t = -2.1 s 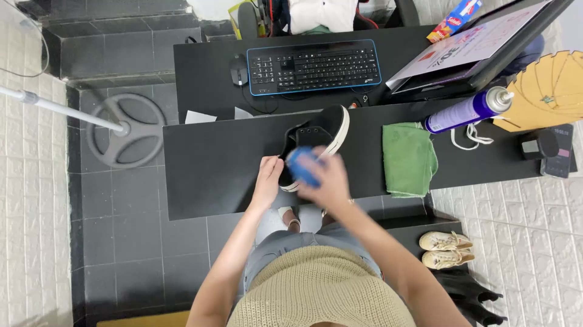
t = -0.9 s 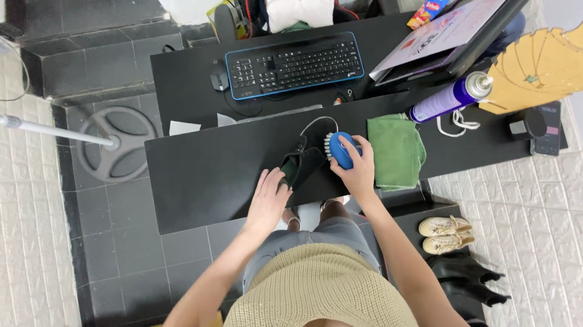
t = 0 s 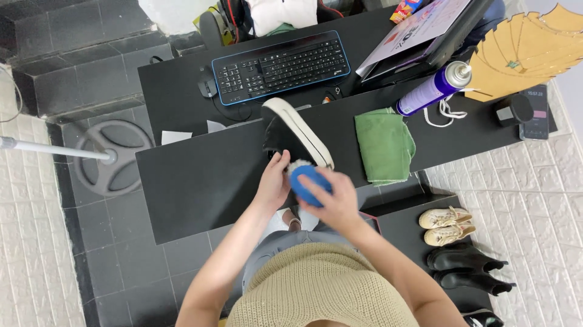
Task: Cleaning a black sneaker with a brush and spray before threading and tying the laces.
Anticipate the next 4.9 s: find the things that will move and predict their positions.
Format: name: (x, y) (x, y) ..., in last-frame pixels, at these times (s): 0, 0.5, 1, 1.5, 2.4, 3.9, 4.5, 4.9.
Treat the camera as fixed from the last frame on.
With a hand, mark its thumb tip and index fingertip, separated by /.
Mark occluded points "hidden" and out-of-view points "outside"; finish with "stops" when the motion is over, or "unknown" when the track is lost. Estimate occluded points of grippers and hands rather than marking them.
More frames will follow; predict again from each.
black sneaker with white sole: (293, 138) (272, 147) (268, 147) (274, 148) (294, 177) (280, 147) (269, 140) (263, 153)
blue scrub brush: (309, 183) (323, 163) (316, 165) (333, 138) (299, 143) (308, 186) (296, 158) (305, 178)
left hand: (287, 154)/(292, 158) (284, 152)/(285, 159) (298, 153)/(290, 146) (307, 164)/(304, 157) (275, 144)/(274, 147) (271, 136)/(271, 135) (250, 124)/(253, 127) (265, 138)/(256, 136)
right hand: (304, 199)/(300, 179) (316, 173)/(325, 150) (305, 174)/(318, 153) (325, 143)/(343, 123) (290, 152)/(297, 133) (298, 204)/(302, 192) (284, 177)/(292, 158) (299, 190)/(296, 172)

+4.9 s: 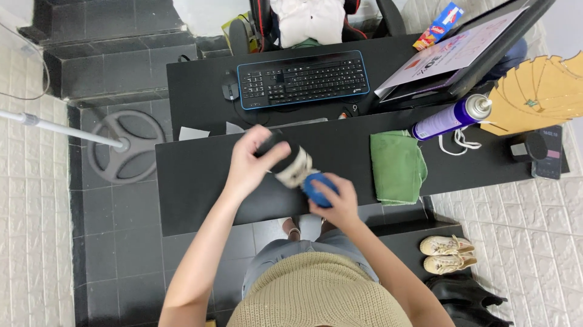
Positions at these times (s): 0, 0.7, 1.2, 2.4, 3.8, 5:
black sneaker with white sole: (285, 158) (270, 166) (265, 161) (262, 176) (264, 182) (284, 159)
blue scrub brush: (319, 188) (313, 192) (260, 198) (304, 151) (286, 175) (267, 179)
left hand: (289, 145)/(280, 142) (261, 209)/(249, 208) (230, 193)/(235, 199) (227, 197)/(232, 206) (236, 204)/(234, 212) (248, 200)/(238, 195)
right hand: (311, 198)/(311, 180) (309, 200)/(311, 179) (256, 210)/(249, 197) (296, 159)/(300, 142) (281, 187)/(274, 172) (260, 188)/(256, 172)

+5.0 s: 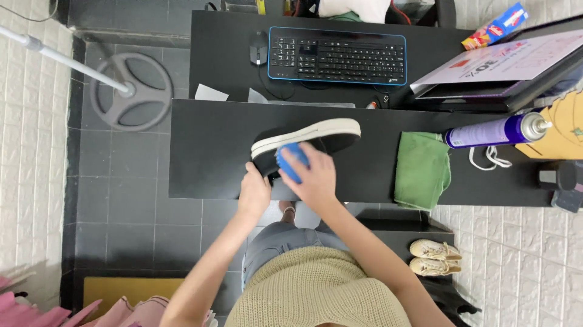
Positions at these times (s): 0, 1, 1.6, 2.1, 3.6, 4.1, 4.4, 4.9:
black sneaker with white sole: (308, 142) (300, 153) (318, 149) (321, 152) (307, 157) (314, 149) (314, 147) (301, 149)
blue scrub brush: (291, 162) (338, 144) (268, 163) (272, 165) (331, 152) (368, 145) (343, 155) (327, 156)
left hand: (263, 177)/(253, 171) (266, 186)/(252, 178) (269, 189)/(268, 185) (271, 187)/(271, 187) (277, 186)/(275, 206) (305, 151)/(301, 151) (318, 140)/(313, 138) (302, 140)/(307, 141)
right hand: (281, 169)/(283, 152) (325, 150)/(337, 135) (266, 181)/(251, 169) (264, 185)/(253, 172) (323, 163)/(325, 145) (355, 151)/(366, 132) (328, 164)/(335, 143) (317, 168)/(320, 148)

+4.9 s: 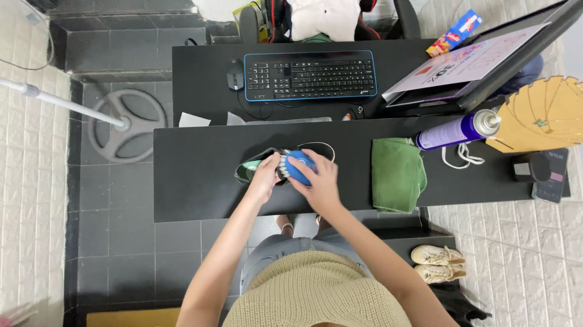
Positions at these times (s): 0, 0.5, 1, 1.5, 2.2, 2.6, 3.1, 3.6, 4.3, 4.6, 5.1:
black sneaker with white sole: (278, 163) (284, 169) (287, 166) (291, 166) (289, 169) (290, 165) (290, 161) (285, 140) (288, 147) (299, 141) (276, 143)
blue scrub brush: (297, 167) (309, 167) (316, 157) (315, 155) (321, 168) (343, 167) (317, 154) (313, 166) (331, 178) (307, 183) (298, 166)
left hand: (277, 155)/(284, 155) (276, 155)/(287, 158) (276, 161)/(281, 160) (285, 158)/(293, 160) (281, 159)/(282, 161) (275, 186)/(265, 190) (283, 175)/(273, 191) (295, 157)/(295, 171) (293, 153)/(300, 158) (292, 144)/(289, 142) (258, 136)/(268, 135)
right hand: (289, 179)/(289, 160) (303, 179)/(301, 161) (308, 165)/(310, 146) (307, 159)/(310, 142) (314, 177)/(314, 159) (332, 170)/(342, 152) (307, 162)/(310, 144) (299, 173)/(302, 154) (316, 180)/(324, 167) (289, 191)/(296, 183) (277, 175)/(292, 164)

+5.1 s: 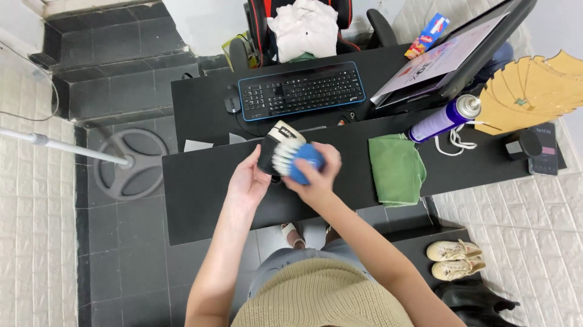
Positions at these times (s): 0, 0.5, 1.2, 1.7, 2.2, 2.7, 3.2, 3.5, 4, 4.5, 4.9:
black sneaker with white sole: (278, 148) (247, 136) (244, 154) (257, 157) (294, 165) (298, 164) (307, 164) (300, 167) (290, 173) (268, 171) (262, 168)
blue scrub brush: (301, 162) (257, 159) (283, 167) (351, 184) (398, 192) (434, 164) (452, 167) stops
purple spray can: (444, 119) (444, 119) (444, 119) (444, 119) (444, 119) (444, 119) (444, 119) (444, 117) (424, 164) (389, 165) (332, 188)
left hand: (260, 143)/(269, 141) (221, 143)/(235, 143) (207, 157)/(215, 156) (266, 165)/(263, 166) (308, 204)/(299, 209) (312, 209)/(306, 200) (323, 197)/(314, 194) (318, 203)/(293, 198) (287, 208)/(268, 204) (245, 193)/(237, 194) (230, 189)/(226, 188)
right hand: (283, 176)/(295, 162) (244, 172)/(241, 157) (273, 176)/(271, 162) (343, 185)/(354, 168) (398, 191)/(415, 179) (438, 167)/(457, 150) (450, 127)/(493, 108) (452, 116)/(476, 96) (452, 136)/(451, 104) (383, 146)/(396, 123) (311, 187)/(310, 164)

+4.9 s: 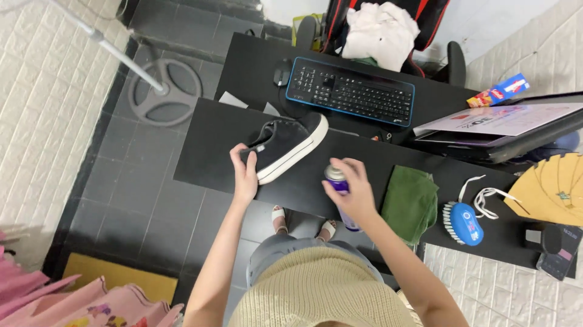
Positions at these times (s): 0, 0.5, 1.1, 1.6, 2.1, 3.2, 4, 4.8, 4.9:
black sneaker with white sole: (286, 145) (284, 138) (289, 134) (290, 136) (288, 145) (306, 160) (309, 159) (314, 159) (314, 162)
purple spray can: (342, 193) (301, 181) (310, 177) (327, 170) (342, 165) (491, 183) stops
green cloth: (410, 203) (410, 203) (410, 203) (410, 203) (410, 203) (410, 203) (410, 203) (383, 154) (363, 157)
left hand: (249, 151)/(246, 149) (253, 144)/(250, 142) (261, 140)/(256, 137) (262, 143)/(257, 140) (256, 155)/(252, 151) (283, 194)/(278, 188) (297, 190)/(279, 180) (267, 165)/(270, 177) (272, 163)/(274, 174)
right hand: (324, 184)/(333, 162) (279, 177)/(275, 162) (291, 172)/(291, 155) (309, 158)/(315, 138) (325, 143)/(334, 122) (502, 176)/(555, 178) (411, 195)/(439, 189) (388, 169)/(395, 139) (355, 169)/(345, 147)

